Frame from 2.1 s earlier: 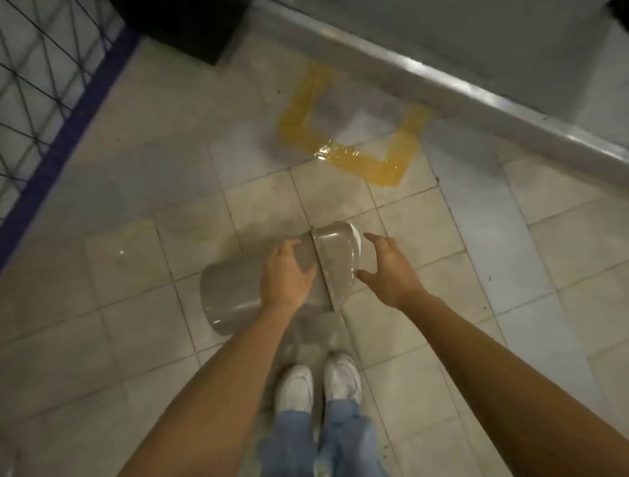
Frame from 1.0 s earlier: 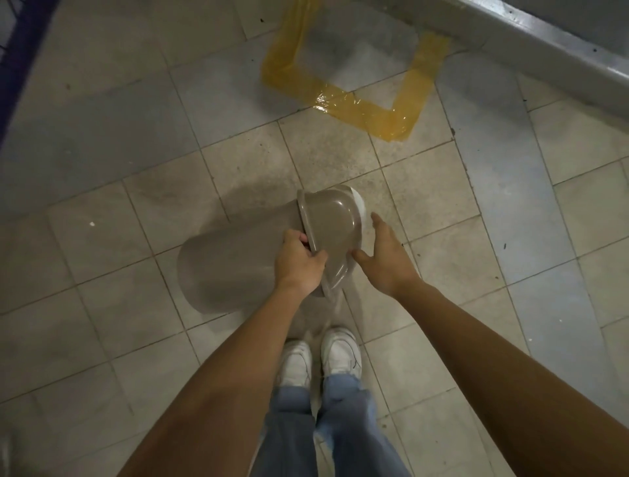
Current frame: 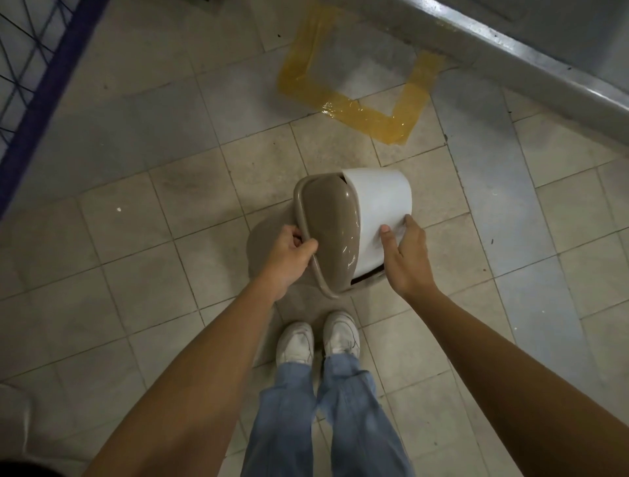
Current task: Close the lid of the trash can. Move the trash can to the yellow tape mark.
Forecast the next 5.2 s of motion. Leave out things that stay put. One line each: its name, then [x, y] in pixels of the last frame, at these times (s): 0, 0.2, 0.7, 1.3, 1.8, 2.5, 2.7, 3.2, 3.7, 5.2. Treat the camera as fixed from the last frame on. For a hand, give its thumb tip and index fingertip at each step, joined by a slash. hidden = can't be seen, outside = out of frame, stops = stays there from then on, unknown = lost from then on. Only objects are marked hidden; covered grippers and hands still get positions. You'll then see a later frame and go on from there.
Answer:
beige trash can with white swing lid: [336, 236] [338, 240] [323, 246] [311, 247] [314, 244] [315, 245] [314, 244] [316, 218] [324, 176] [330, 98]
left hand: [313, 243]/[309, 240] [304, 246]/[300, 244] [270, 253]/[260, 213] [248, 266]/[244, 226] [262, 270]/[251, 230] [298, 306]/[267, 243] [298, 302]/[265, 241] [291, 261]/[258, 213] [292, 205]/[265, 164] [299, 124]/[273, 63]
right hand: [383, 225]/[408, 213] [384, 230]/[415, 220] [390, 234]/[384, 240] [376, 243]/[360, 256] [367, 260]/[375, 250] [342, 294]/[370, 247] [344, 292]/[373, 245] [342, 262]/[372, 216] [343, 216]/[370, 167] [339, 138]/[381, 82]

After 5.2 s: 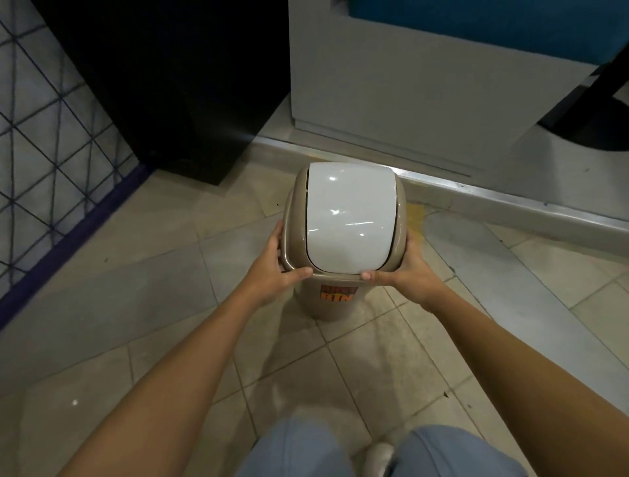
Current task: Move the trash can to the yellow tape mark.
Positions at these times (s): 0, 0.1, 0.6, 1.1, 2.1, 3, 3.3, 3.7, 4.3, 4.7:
beige trash can with white swing lid: [344, 241] [344, 241] [345, 242] [360, 233] [359, 212] [362, 199] [364, 190] [367, 175] [369, 164] [373, 157]
left hand: [312, 270]/[281, 218] [313, 271]/[281, 218] [317, 273]/[283, 218] [336, 260]/[303, 207] [344, 238]/[309, 192] [348, 222]/[309, 186] [351, 212]/[311, 179] [351, 197]/[315, 166] [352, 182]/[321, 156] [353, 177]/[323, 151]
right hand: [359, 279]/[389, 223] [361, 279]/[391, 223] [362, 283]/[392, 222] [372, 270]/[404, 214] [368, 252]/[407, 209] [372, 225]/[410, 197] [374, 216]/[412, 190] [376, 202]/[405, 183] [376, 189]/[409, 170] [380, 181]/[411, 165]

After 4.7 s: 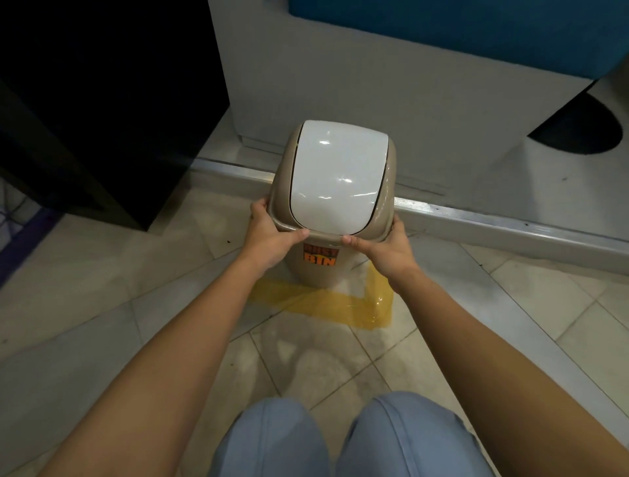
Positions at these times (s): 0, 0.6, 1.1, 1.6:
beige trash can with white swing lid: [331, 205] [342, 186] stops
left hand: [307, 231]/[268, 196] [320, 209]/[281, 174] [315, 208]/[279, 172] [317, 209]/[287, 177]
right hand: [340, 239]/[378, 209] [351, 216]/[387, 193] [349, 216]/[383, 191] [346, 222]/[391, 184]

